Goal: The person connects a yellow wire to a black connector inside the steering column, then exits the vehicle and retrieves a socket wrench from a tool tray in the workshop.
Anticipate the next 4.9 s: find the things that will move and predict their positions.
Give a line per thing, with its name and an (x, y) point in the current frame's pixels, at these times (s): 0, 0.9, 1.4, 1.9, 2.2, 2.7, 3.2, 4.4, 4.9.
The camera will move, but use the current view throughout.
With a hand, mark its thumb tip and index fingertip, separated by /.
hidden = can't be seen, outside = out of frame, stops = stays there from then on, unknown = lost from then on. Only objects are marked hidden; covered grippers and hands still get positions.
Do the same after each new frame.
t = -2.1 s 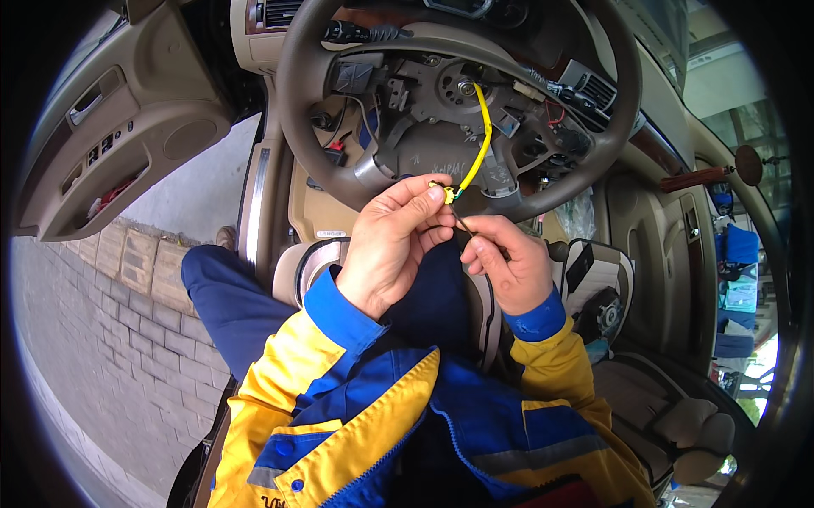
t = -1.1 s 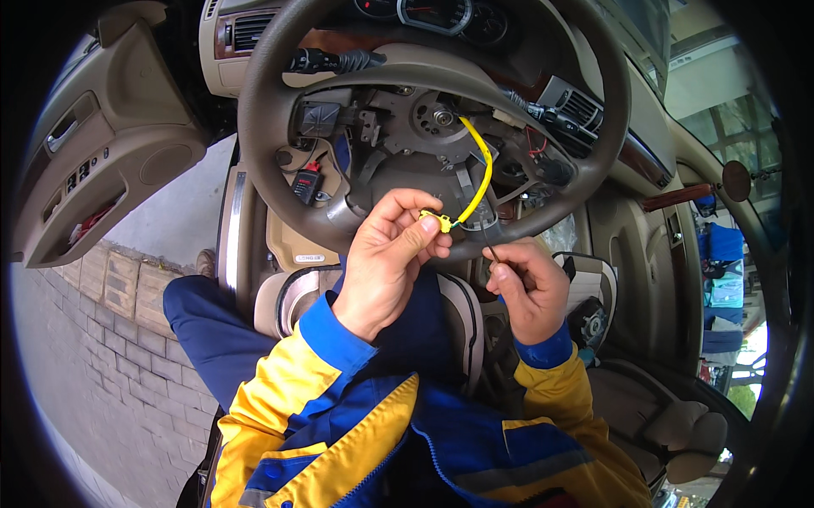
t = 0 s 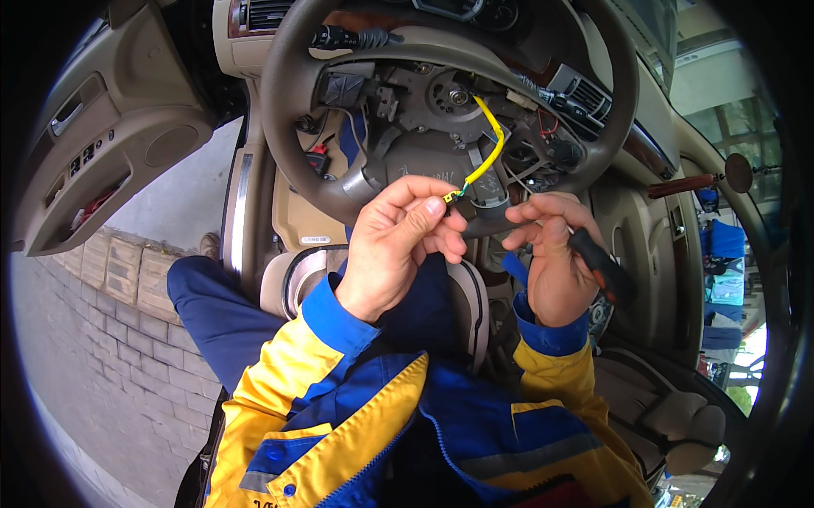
yellow and black connector with yellow wire: (453, 197) (446, 207) (446, 210) (440, 209) (435, 207) (445, 207) (456, 214) (466, 219) (459, 217)
screwdriver with black and orange handle: (579, 239) (540, 273) (537, 274) (524, 281) (483, 301) (539, 253) (533, 225) (520, 220) (514, 218)
left hand: (431, 201)/(451, 193) (434, 208)/(460, 211) (436, 211)/(461, 212) (436, 215)/(456, 211) (434, 215)/(449, 207) (443, 219)/(453, 211) (460, 235)/(453, 213) (457, 229)/(451, 213) (450, 224)/(443, 208)
right hand: (554, 216)/(536, 196) (491, 246)/(504, 240) (490, 247)/(500, 240) (477, 248)/(489, 246) (453, 255)/(462, 251) (488, 234)/(501, 226) (490, 228)/(484, 202) (474, 224)/(471, 204) (466, 225)/(466, 202)

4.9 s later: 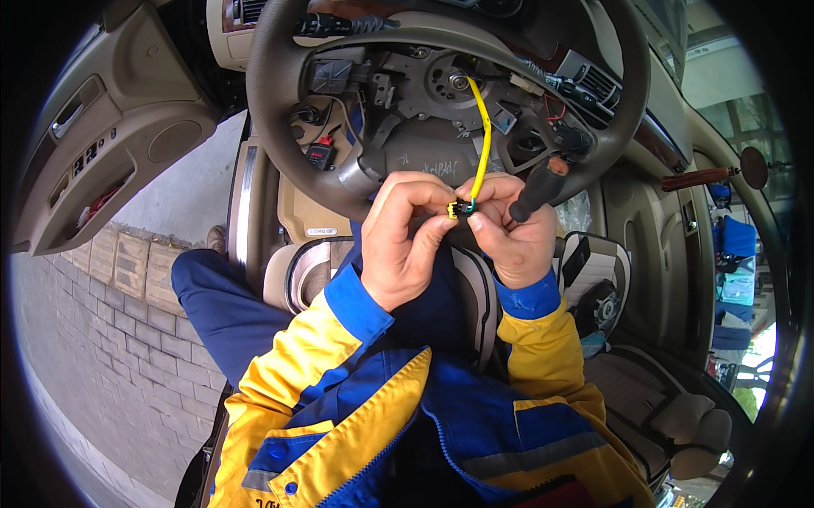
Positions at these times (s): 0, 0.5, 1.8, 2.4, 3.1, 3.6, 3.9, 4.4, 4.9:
yellow and black connector with yellow wire: (462, 208) (475, 203) (472, 200) (462, 184) (469, 179) (468, 183) (468, 191) (467, 193) (464, 182)
screwdriver with black and orange handle: (520, 210) (531, 205) (515, 213) (600, 216) (567, 200) (549, 196) (549, 148) (529, 127) (579, 162)
left hand: (452, 215)/(444, 199) (463, 223)/(453, 194) (464, 211)/(457, 185) (451, 184)/(456, 161) (457, 173)/(474, 152) (459, 176)/(474, 160) (456, 180)/(473, 166) (458, 185)/(473, 171) (452, 169)/(471, 155)
right hand: (470, 216)/(469, 192) (490, 215)/(488, 187) (480, 211)/(488, 190) (608, 216)/(558, 183) (528, 185)/(544, 176) (510, 182)/(525, 179) (513, 152)/(523, 143) (503, 142)/(507, 132) (543, 154)/(552, 148)

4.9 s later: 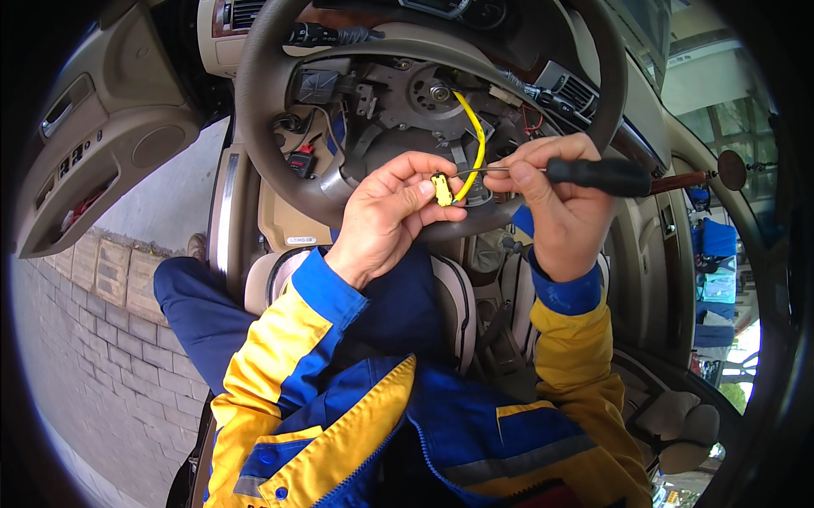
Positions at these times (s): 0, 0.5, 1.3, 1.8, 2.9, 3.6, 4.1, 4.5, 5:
screwdriver with black and orange handle: (555, 170) (544, 199) (506, 238) (543, 180) (507, 213) (539, 199) (530, 195) (523, 192) (525, 209)
left hand: (431, 178)/(449, 165) (431, 178)/(449, 165) (438, 188)/(448, 170) (438, 190)/(448, 173) (439, 198)/(450, 182) (434, 194)/(447, 179) (431, 194)/(445, 180) (433, 193)/(447, 178) (447, 202)/(450, 167)
right hand: (519, 163)/(528, 157) (513, 183)/(527, 180) (478, 206)/(500, 214) (515, 168)/(517, 175) (485, 199)/(496, 205) (517, 188)/(516, 193) (509, 187)/(506, 188) (507, 185)/(500, 185) (494, 202)/(487, 179)

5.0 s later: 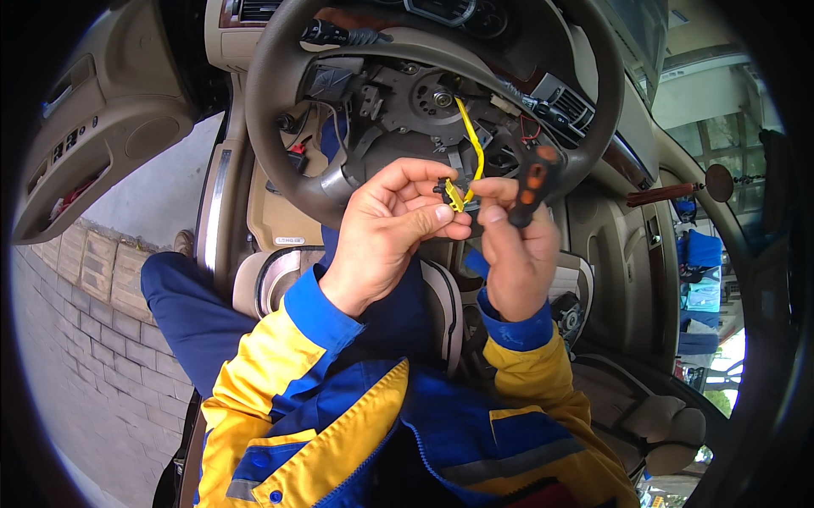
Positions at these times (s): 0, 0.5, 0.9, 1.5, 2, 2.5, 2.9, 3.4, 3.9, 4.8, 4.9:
screwdriver with black and orange handle: (520, 215) (500, 216) (501, 213) (502, 210) (503, 209) (502, 208) (499, 207) (496, 207) (495, 208) (488, 217) (488, 216)
left hand: (446, 206)/(449, 171) (438, 201)/(433, 178) (439, 203)/(436, 182) (442, 204)/(431, 192) (444, 206)/(434, 193) (439, 203)/(434, 177) (435, 202)/(435, 180) (439, 206)/(435, 186) (440, 205)/(436, 189) (422, 216)/(420, 202) (422, 214)/(421, 200)
right hand: (491, 208)/(484, 185) (456, 206)/(450, 187) (466, 205)/(455, 193) (475, 197)/(459, 192) (477, 196)/(461, 193) (475, 196)/(462, 193) (469, 205)/(462, 182) (470, 203)/(463, 186) (469, 202)/(462, 188) (452, 215)/(453, 190) (453, 215)/(452, 190)

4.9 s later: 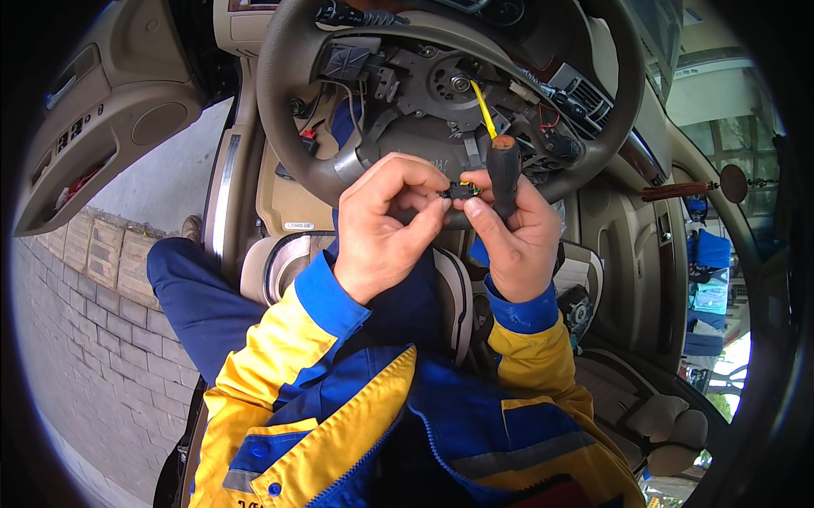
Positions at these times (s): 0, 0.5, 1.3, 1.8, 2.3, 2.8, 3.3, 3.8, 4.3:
yellow and black connector with yellow wire: (460, 190) (456, 192) (465, 198) (474, 199) (470, 195) (462, 188) (465, 184) (456, 181) (456, 185)
screwdriver with black and orange handle: (505, 204) (502, 211) (489, 202) (504, 201) (501, 193) (489, 176) (493, 173) (492, 186) (494, 192)
left hand: (438, 200)/(438, 185) (443, 198)/(436, 176) (450, 207)/(446, 181) (461, 212)/(451, 188) (460, 208)/(451, 185) (460, 201)/(464, 171) (461, 195)/(470, 168) (447, 189)/(452, 159) (442, 193)/(441, 168)
right hand: (469, 202)/(469, 176) (467, 204)/(469, 183) (464, 208)/(466, 185) (467, 211)/(471, 188) (476, 200)/(469, 179) (473, 186)/(462, 176) (476, 183)/(470, 178) (458, 193)/(457, 171) (460, 201)/(463, 174)

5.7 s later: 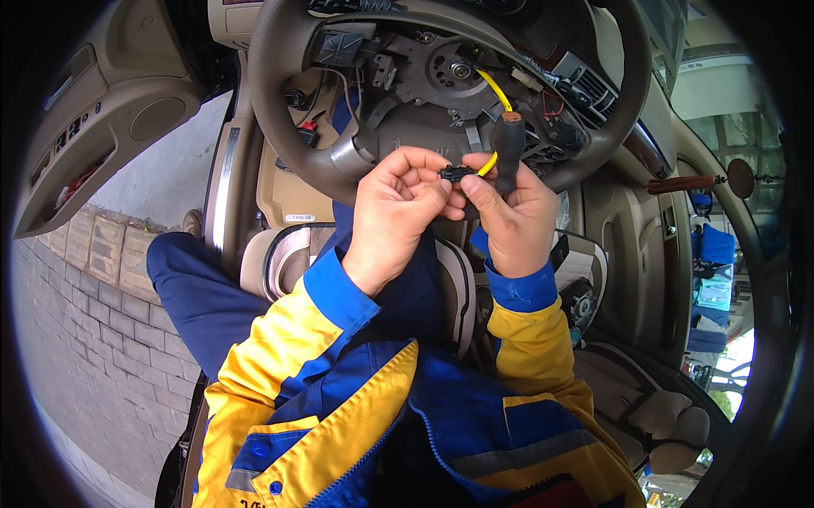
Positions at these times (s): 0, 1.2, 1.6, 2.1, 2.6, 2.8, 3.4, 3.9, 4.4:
yellow and black connector with yellow wire: (457, 173) (449, 175) (447, 176) (439, 174) (438, 177) (438, 173) (436, 174) (485, 179) (485, 179)
screwdriver with black and orange handle: (506, 183) (500, 185) (497, 187) (494, 188) (496, 189) (497, 186) (495, 186) (555, 206) (476, 270)
left hand: (443, 179)/(447, 164) (444, 184)/(445, 174) (440, 189)/(438, 167) (434, 190)/(428, 173) (438, 194)/(428, 174) (437, 191)/(429, 172) (433, 190)/(428, 175) (390, 254)/(391, 249) (308, 246)/(314, 250)
right hand: (466, 181)/(473, 159) (459, 180)/(463, 157) (457, 183)/(461, 159) (454, 185)/(459, 162) (453, 187)/(459, 165) (455, 186)/(460, 163) (453, 185)/(458, 163) (536, 203)/(524, 190) (467, 270)/(462, 263)

